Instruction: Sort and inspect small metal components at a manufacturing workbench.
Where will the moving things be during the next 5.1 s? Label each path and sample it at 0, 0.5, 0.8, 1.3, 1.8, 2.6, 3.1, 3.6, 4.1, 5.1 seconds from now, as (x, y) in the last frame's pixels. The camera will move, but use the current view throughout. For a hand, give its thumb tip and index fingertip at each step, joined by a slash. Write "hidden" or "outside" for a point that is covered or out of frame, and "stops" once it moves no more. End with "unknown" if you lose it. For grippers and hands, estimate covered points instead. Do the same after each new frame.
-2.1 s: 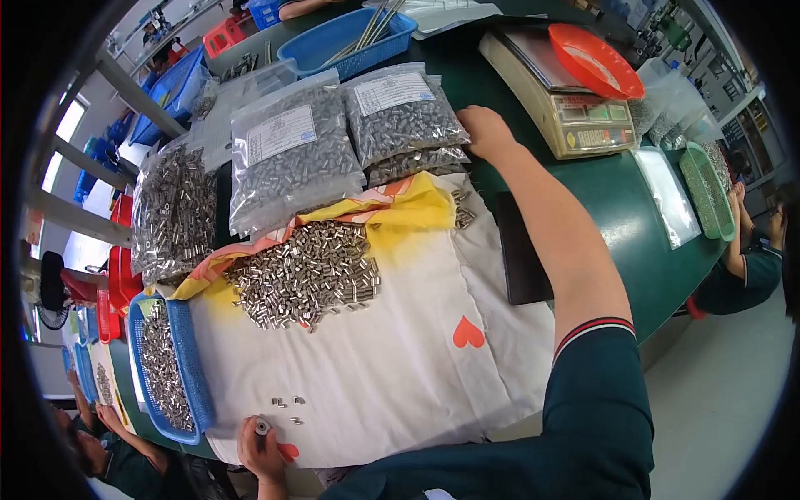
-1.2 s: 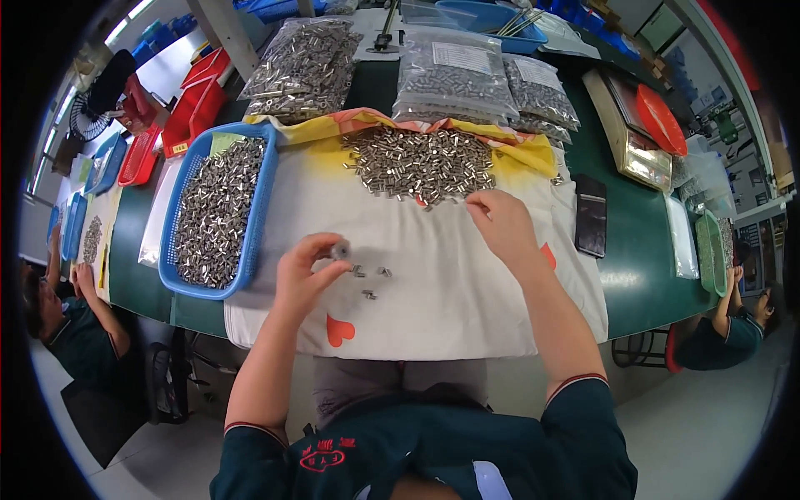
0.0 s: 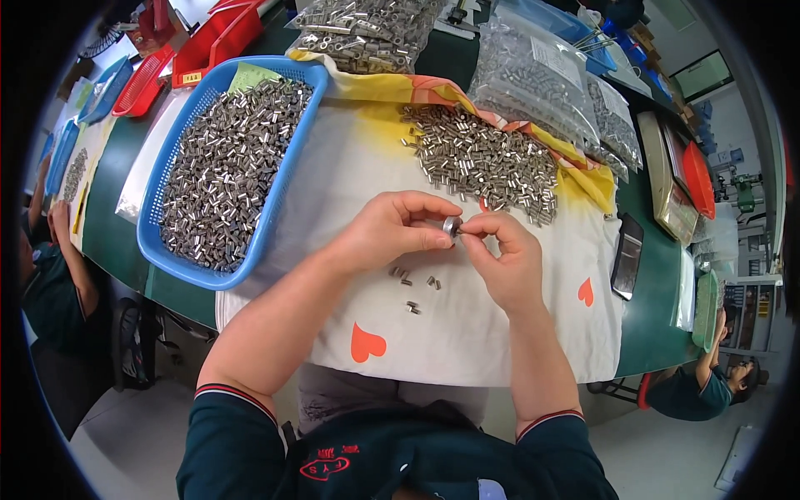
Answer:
round metal ring gauge: (451, 226) (449, 228) (451, 228) (452, 224) (446, 226) (443, 232) (501, 284) (562, 329) (458, 276) (458, 270)
left hand: (443, 238)/(457, 213) (444, 242)/(453, 217) (446, 242)/(455, 217) (449, 240)/(456, 215) (443, 243)/(449, 213) (443, 247)/(451, 218) (500, 281)/(510, 270) (564, 338)/(573, 316) (457, 283)/(465, 254) (454, 286)/(464, 260)
right hand: (466, 240)/(466, 228) (465, 242)/(467, 232) (464, 241)/(467, 234) (465, 237)/(467, 229) (464, 238)/(467, 229) (464, 239)/(469, 232) (513, 293)/(528, 295) (566, 335)/(580, 347) (643, 238)/(641, 251) (488, 216)/(486, 213)

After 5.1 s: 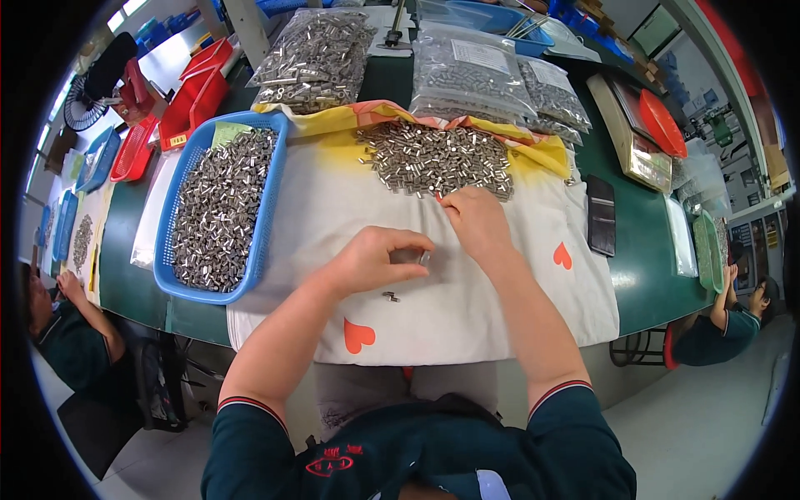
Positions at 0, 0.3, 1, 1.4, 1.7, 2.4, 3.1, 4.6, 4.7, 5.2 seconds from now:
round metal ring gauge: (425, 257) (412, 231) (428, 227) (429, 243) (426, 231) (426, 229) (431, 244) (428, 230) (425, 226) (422, 225)
small metal cylinder: hidden (445, 204) (434, 226) hidden hidden hidden hidden hidden hidden hidden
small metal cylinder: hidden hidden hidden hidden (441, 205) (428, 229) hidden hidden hidden hidden
left hand: (424, 272)/(429, 248) (415, 250)/(423, 225) (427, 239)/(428, 216) (428, 256)/(433, 232) (424, 249)/(430, 222) (423, 247)/(427, 219) (431, 263)/(435, 235) (427, 247)/(430, 223) (423, 243)/(428, 219) (420, 237)/(424, 215)
right hand: (448, 207)/(447, 205) (456, 210)/(455, 203) (442, 234)/(441, 227) (453, 214)/(456, 209) (451, 207)/(451, 204) (434, 233)/(437, 227) (444, 207)/(444, 201) (436, 203)/(434, 196) (437, 205)/(437, 205) (433, 230)/(432, 223)

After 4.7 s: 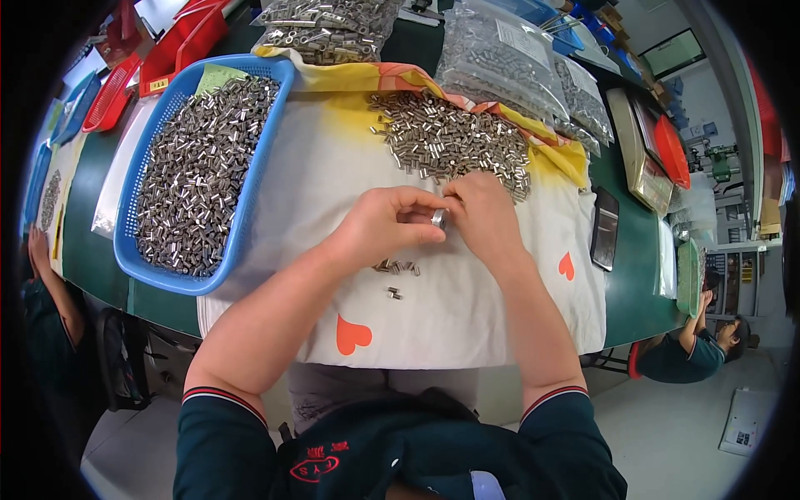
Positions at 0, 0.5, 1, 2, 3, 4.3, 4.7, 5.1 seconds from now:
round metal ring gauge: (440, 217) (437, 217) (442, 232) (436, 214) (439, 214) (446, 234) (438, 209) (439, 213)
small metal cylinder: hidden hidden (453, 184) (441, 217) hidden hidden hidden hidden
small metal cylinder: hidden hidden hidden hidden (460, 189) (429, 293) stops
left hand: (436, 237)/(444, 210) (435, 230)/(439, 205) (440, 251)/(443, 223) (435, 233)/(440, 203) (438, 235)/(441, 209) (445, 254)/(451, 226) (437, 224)/(442, 199) (434, 230)/(442, 203)
right hand: (453, 195)/(452, 194) (450, 225)/(451, 217) (461, 192)/(465, 187) (448, 224)/(453, 218) (470, 200)/(467, 194) (449, 183)/(447, 181) (455, 217)/(457, 210) (454, 227)/(456, 218)

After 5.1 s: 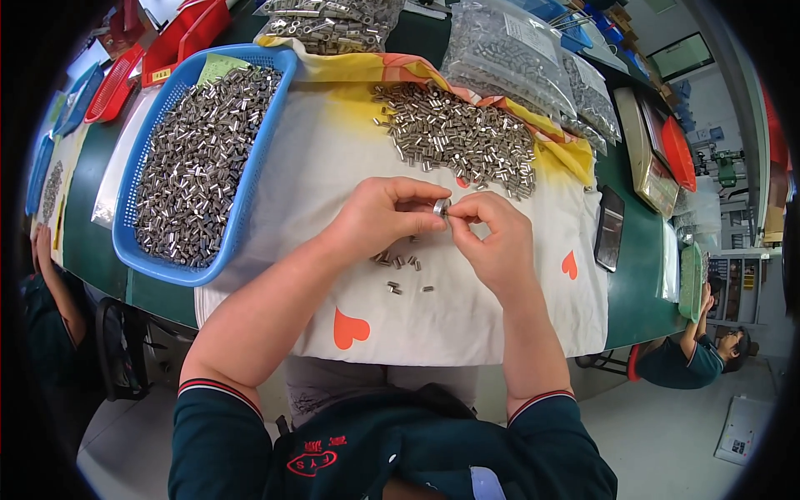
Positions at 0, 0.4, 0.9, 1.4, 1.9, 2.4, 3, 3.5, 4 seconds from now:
round metal ring gauge: (441, 207) (442, 215) (447, 230) (440, 208) (440, 209) (448, 226) (458, 212) (442, 214) (446, 225)
small metal cylinder: hidden hidden hidden hidden hidden (462, 177) (466, 215) (449, 218) hidden
left hand: (436, 224)/(444, 197) (439, 231)/(444, 206) (446, 251)/(452, 222) (436, 225)/(444, 199) (439, 225)/(443, 201) (446, 243)/(450, 217) (452, 229)/(454, 201) (442, 229)/(446, 204) (444, 244)/(447, 217)
right hand: (456, 221)/(458, 213) (454, 222)/(456, 212) (459, 184)/(461, 182) (457, 219)/(457, 208) (454, 223)/(456, 214) (470, 183)/(473, 179) (468, 218)/(467, 212) (457, 225)/(458, 215) (470, 181)/(473, 179)

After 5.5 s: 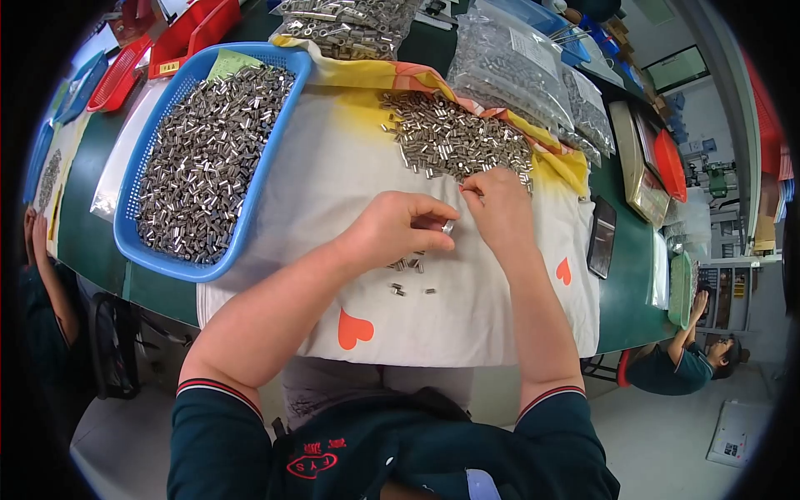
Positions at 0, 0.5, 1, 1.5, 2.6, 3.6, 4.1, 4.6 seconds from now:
round metal ring gauge: (449, 226) (444, 210) (447, 223) (448, 232) (444, 215) (439, 214) stops
small metal cylinder: (461, 186) (453, 212) (453, 226) hidden hidden hidden hidden hidden
small metal cylinder: hidden hidden hidden (461, 183) (452, 219) hidden hidden hidden
small metal cylinder: hidden hidden hidden hidden hidden (466, 183) (465, 206) (446, 223)
left hand: (447, 245)/(450, 220) (443, 224)/(449, 200) (444, 235)/(448, 211) (448, 250)/(451, 224) (445, 230)/(451, 206) unknown
right hand: (470, 189)/(470, 185) (460, 222)/(459, 212) (463, 230)/(464, 220) (464, 186)/(470, 189) (459, 227)/(458, 218) (472, 190)/(474, 189) (468, 214)/(470, 210) (454, 231)/(455, 222)

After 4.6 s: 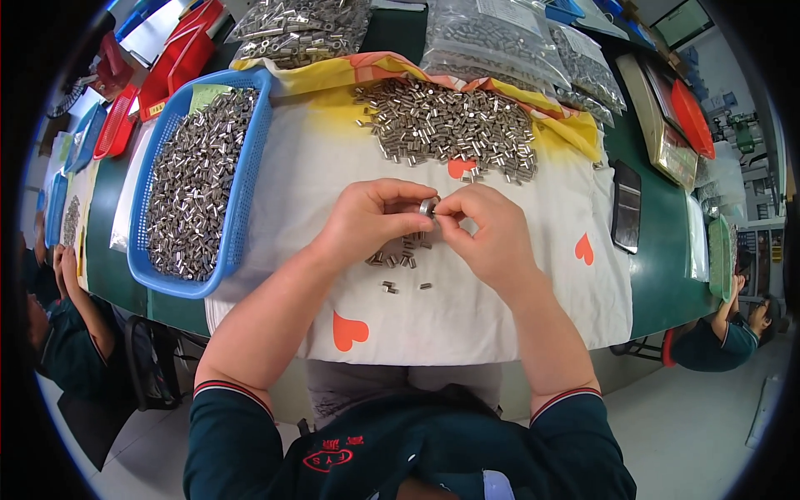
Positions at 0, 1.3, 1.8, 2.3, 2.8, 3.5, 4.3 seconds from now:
round metal ring gauge: (429, 207) (430, 205) (428, 207) (437, 221) (433, 211) (431, 212) (435, 223)
small metal cylinder: hidden hidden hidden hidden (457, 180) (436, 214) (443, 221)
left hand: (427, 221)/(430, 196) (427, 219)/(430, 192) (430, 220)/(430, 194) (434, 238)/(439, 211) (428, 230)/(435, 203) (433, 226)/(431, 203) (433, 239)/(441, 211)
right hand: (445, 219)/(445, 210) (448, 217)/(450, 210) (443, 217)/(446, 210) (485, 186)/(488, 180) (472, 186)/(466, 181) (447, 220)/(449, 211) (455, 220)/(459, 205)

